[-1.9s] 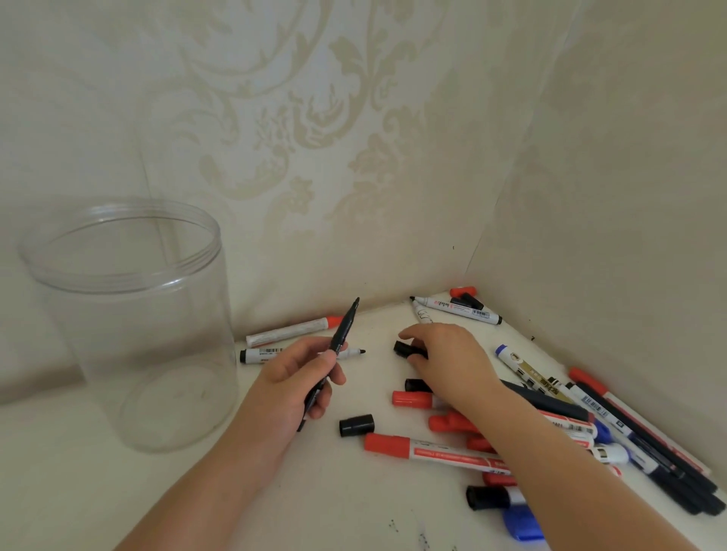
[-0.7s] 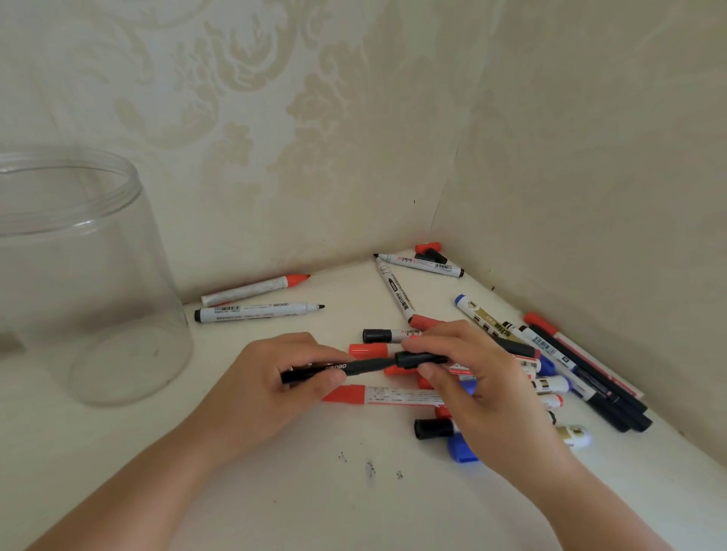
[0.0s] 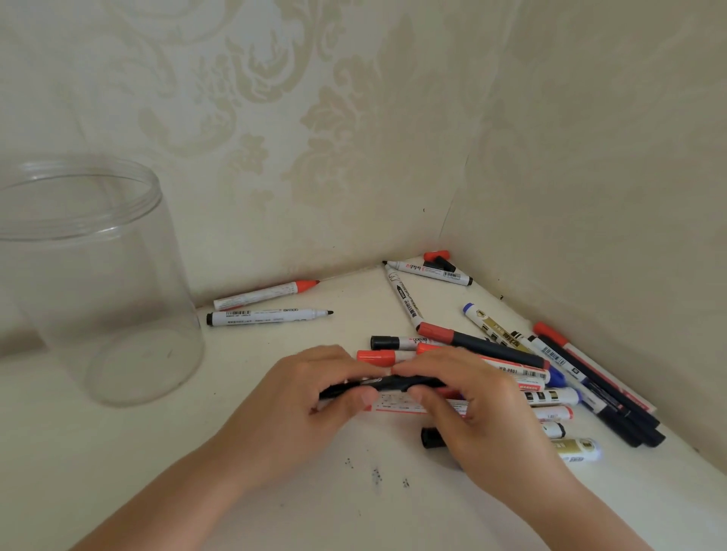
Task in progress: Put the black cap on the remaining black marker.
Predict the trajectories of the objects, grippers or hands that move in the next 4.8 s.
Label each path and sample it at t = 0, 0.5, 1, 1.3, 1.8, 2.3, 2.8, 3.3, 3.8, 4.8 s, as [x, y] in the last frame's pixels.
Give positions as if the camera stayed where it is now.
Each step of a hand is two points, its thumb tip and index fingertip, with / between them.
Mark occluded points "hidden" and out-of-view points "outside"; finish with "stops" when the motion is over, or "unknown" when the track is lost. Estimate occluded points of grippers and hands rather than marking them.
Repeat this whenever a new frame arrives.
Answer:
thin black marker: [369, 386] [434, 360] stops
slim black cap: [415, 383] [495, 370] [484, 367] stops
white marker with black tip: [269, 317] [269, 317] [275, 319] [286, 343] [350, 365] [348, 374] [363, 391] [366, 395] [367, 401] [365, 381]
black marker cap: [319, 378] [319, 378] [331, 381] [339, 382] [450, 346] [434, 363] [430, 388] [425, 390] [423, 399] [420, 389]
left hand: [377, 381]/[394, 366] [268, 327]/[291, 316] [289, 350]/[290, 318] [292, 363]/[296, 346] [362, 376]/[372, 357] [366, 382]/[376, 361] [373, 393]/[384, 374] [373, 398]/[386, 383] [375, 408]/[382, 394] [277, 305]/[284, 274]
right hand: [414, 389]/[389, 365] [478, 368]/[456, 376] [315, 412]/[298, 392] [345, 387]/[318, 375] [438, 364]/[441, 328] [420, 380]/[414, 341] [415, 402]/[402, 368] [413, 403]/[393, 390] [402, 401]/[389, 388] [438, 305]/[423, 290]

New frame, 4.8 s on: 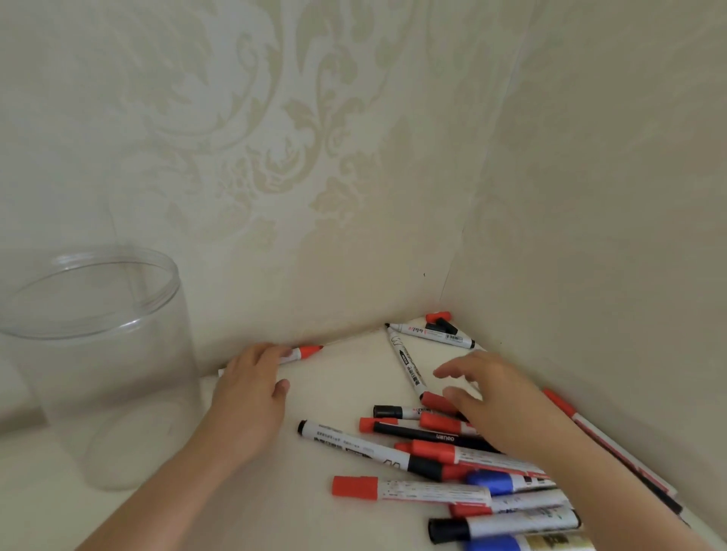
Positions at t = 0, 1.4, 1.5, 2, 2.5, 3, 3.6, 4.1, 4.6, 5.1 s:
white marker with red tip: [276, 359] [315, 376] [322, 376] [359, 445] [359, 453] [379, 472] [346, 439] [358, 487] stops
red marker cap: [438, 317] [405, 352] [436, 348] [466, 418] [444, 449] [434, 466] [390, 435] [408, 500] stops
white marker with WHITEBOARD lettering: [406, 361] [406, 361] [406, 361] [406, 361] [406, 361] [406, 361] [406, 361] [406, 361] [393, 418] [356, 407]
black marker cap: hidden [430, 359] [460, 393] [507, 470] [492, 512] [485, 483] [528, 464] [481, 464] [469, 438] [465, 440]
left hand: [280, 375]/[288, 342] [322, 379]/[327, 369] [331, 378]/[337, 366] [382, 466]/[383, 437] [377, 466]/[384, 443] [396, 474]/[402, 454] [347, 451]/[371, 426] [351, 438]/[364, 429] [374, 399]/[385, 372] [370, 409]/[367, 401]
right hand: [440, 377]/[425, 361] [403, 358]/[386, 346] [431, 352]/[413, 335] [462, 416]/[455, 419] [439, 449]/[426, 435] [432, 471]/[415, 443] [499, 396]/[481, 394] [473, 436]/[460, 423] [458, 432]/[460, 408] [475, 426]/[449, 409]

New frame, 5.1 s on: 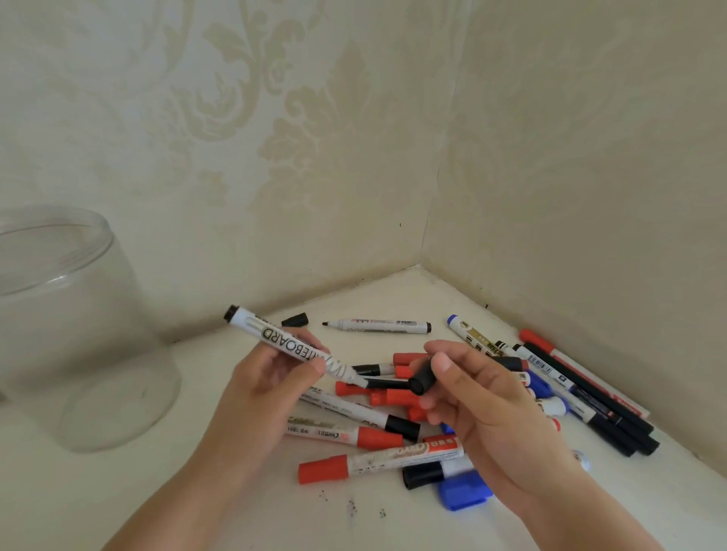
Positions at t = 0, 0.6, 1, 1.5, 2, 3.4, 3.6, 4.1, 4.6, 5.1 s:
white marker with WHITEBOARD lettering: [295, 347] [298, 357] [307, 364] [315, 379] [291, 361] [224, 353] [223, 352] [220, 350] [218, 348] [204, 342]
black marker cap: [425, 376] [402, 408] [404, 405] [400, 436] [409, 393] [367, 334] [353, 342] [346, 353] stops
white marker with black tip and red logo: [378, 326] [378, 326] [378, 326] [378, 326] [378, 326] [378, 326] [378, 326] [383, 333] [364, 298] [315, 299]
left hand: [333, 355]/[330, 348] [309, 370]/[323, 354] [338, 386]/[339, 369] [360, 416]/[353, 397] [324, 377]/[328, 355] [253, 349]/[243, 344] [252, 348]/[241, 343] [252, 345]/[240, 340] [253, 343]/[244, 338] [243, 337]/[235, 332]
right hand: [432, 360]/[412, 349] [373, 429]/[386, 382] [379, 427]/[387, 383] [388, 398]/[390, 426] [396, 385]/[394, 374] [353, 333]/[335, 319] [344, 342]/[329, 324] [369, 328]/[355, 317] [351, 311]/[335, 304] [291, 316]/[301, 316]

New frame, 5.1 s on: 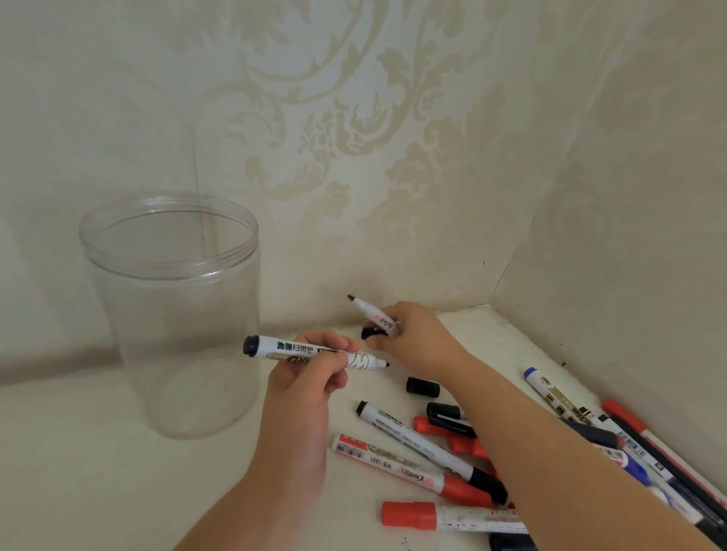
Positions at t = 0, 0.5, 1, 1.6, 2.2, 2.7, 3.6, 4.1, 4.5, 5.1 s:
white marker with WHITEBOARD lettering: [315, 353] [368, 364] [399, 389] [416, 398] [421, 407] [398, 392] [398, 436] stops
black marker cap: [373, 333] [517, 422] [512, 444] [522, 446] [512, 458] hidden hidden hidden hidden [347, 405]
black marker cap: [423, 387] [423, 387] [423, 387] [423, 387] [423, 387] [423, 387] [423, 377] [423, 392] [453, 432] [454, 464]
white marker with black tip and red logo: [381, 319] [553, 435] [540, 470] [549, 466] [553, 486] [597, 462] [520, 438] [486, 472] [489, 480] [492, 483]
left hand: [343, 353]/[351, 350] [401, 356]/[396, 356] [433, 395]/[417, 383] [471, 422]/[462, 402] [490, 454]/[473, 426] [402, 398]/[418, 399] [421, 371]/[439, 348] [431, 404]/[439, 374] [466, 444]/[480, 429] [477, 482]/[486, 455]
right hand: [371, 336]/[378, 338] [543, 428]/[478, 401] [517, 474]/[490, 427] [523, 461]/[500, 426] [529, 473]/[510, 450] [587, 420]/[556, 420] [535, 446]/[533, 417] [521, 515]/[517, 461] [489, 499]/[494, 469] [518, 512]/[483, 444]

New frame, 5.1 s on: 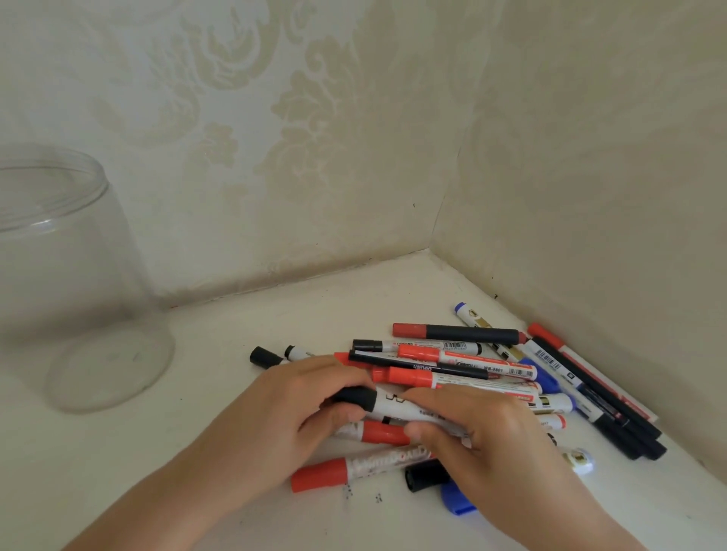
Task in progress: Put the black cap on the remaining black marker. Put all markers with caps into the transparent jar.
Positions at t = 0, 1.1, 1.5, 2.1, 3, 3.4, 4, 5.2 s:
black marker cap: [353, 396] [238, 335] [226, 333] [276, 372] [299, 391] [281, 382] [299, 400] [225, 185]
white marker with black tip and red logo: [423, 412] [225, 257] [206, 254] [256, 276] [271, 308] [255, 302] [264, 295] [258, 21]
white marker with black cap and striped end: [583, 406] [583, 406] [583, 406] [556, 383] [300, 328] [280, 322] [288, 296] [285, 87]
pair of markers, one white and one black: [594, 395] [594, 395] [594, 395] [594, 395] [562, 369] [637, 324] [334, 312] [329, 95]
left hand: [368, 408]/[385, 384] [231, 296]/[242, 304] [213, 295]/[233, 282] [251, 297]/[281, 326] [316, 337]/[331, 328] [299, 319]/[311, 314] [320, 323]/[347, 301] unknown
right hand: [407, 430]/[379, 373] [630, 328]/[608, 314] [665, 340]/[638, 327] [564, 398]/[539, 371] [587, 400]/[581, 374] [624, 363]/[617, 346] [290, 302]/[291, 306] [184, 72]/[230, 107]

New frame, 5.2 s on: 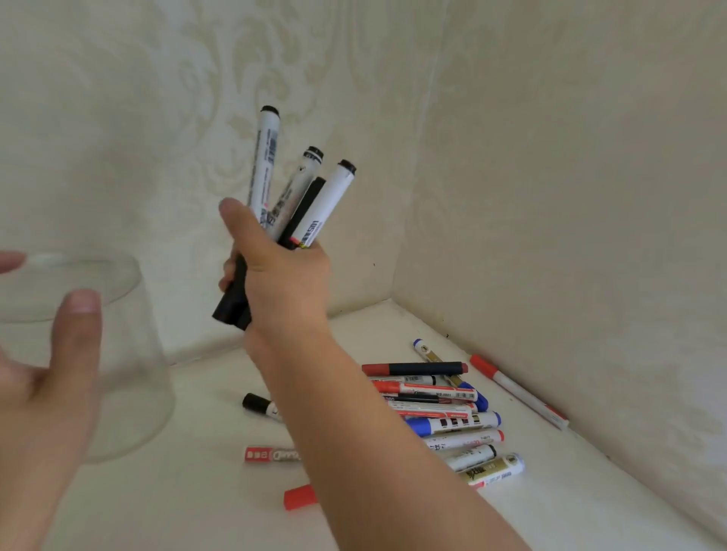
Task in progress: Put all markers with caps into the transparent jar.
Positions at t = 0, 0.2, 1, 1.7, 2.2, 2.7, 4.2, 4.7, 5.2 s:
white marker with black tip: [326, 414] [326, 414] [326, 414] [326, 414] [326, 414] [326, 414] [326, 414] [315, 412] [311, 387]
white marker with red tip: [290, 454] [290, 454] [290, 454] [290, 454] [290, 454] [301, 454] [254, 343] [244, 341] [237, 340]
white marker with WHITEBOARD lettering: [278, 412] [278, 412] [278, 412] [278, 412] [278, 412] [278, 412] [275, 491] [328, 398] [316, 407]
black marker cap: [257, 403] [257, 403] [257, 403] [257, 403] [257, 403] [257, 403] [214, 476] [290, 391] [277, 421]
black marker cap: [241, 278] [179, 237] [313, 318] hidden hidden hidden hidden hidden hidden
white marker with black tip and red logo: [260, 182] [184, 131] [321, 214] hidden hidden hidden hidden hidden hidden
white marker with black cap and striped end: [278, 222] [207, 174] [343, 226] hidden hidden hidden hidden hidden hidden
pair of markers, one white and one black: [304, 233] [230, 189] [366, 249] [335, 337] [285, 349] [237, 362] [250, 361] [233, 359] [225, 358]
transparent plastic jar: [91, 354] [91, 354] [217, 332] [267, 313] [277, 308] [205, 332] [217, 329] [212, 328] [201, 330]
thick white marker with red cap: [304, 495] [304, 495] [304, 495] [304, 495] [304, 495] [336, 494] [227, 361] [205, 358] [196, 359]
right hand: [215, 212]/[241, 228] [140, 167]/[177, 190] [283, 253]/[312, 247] [317, 278]/[351, 236] [351, 249]/[348, 252] [335, 462]/[303, 427] [289, 488]/[290, 434] [332, 405]/[330, 376] [353, 441]/[345, 407]

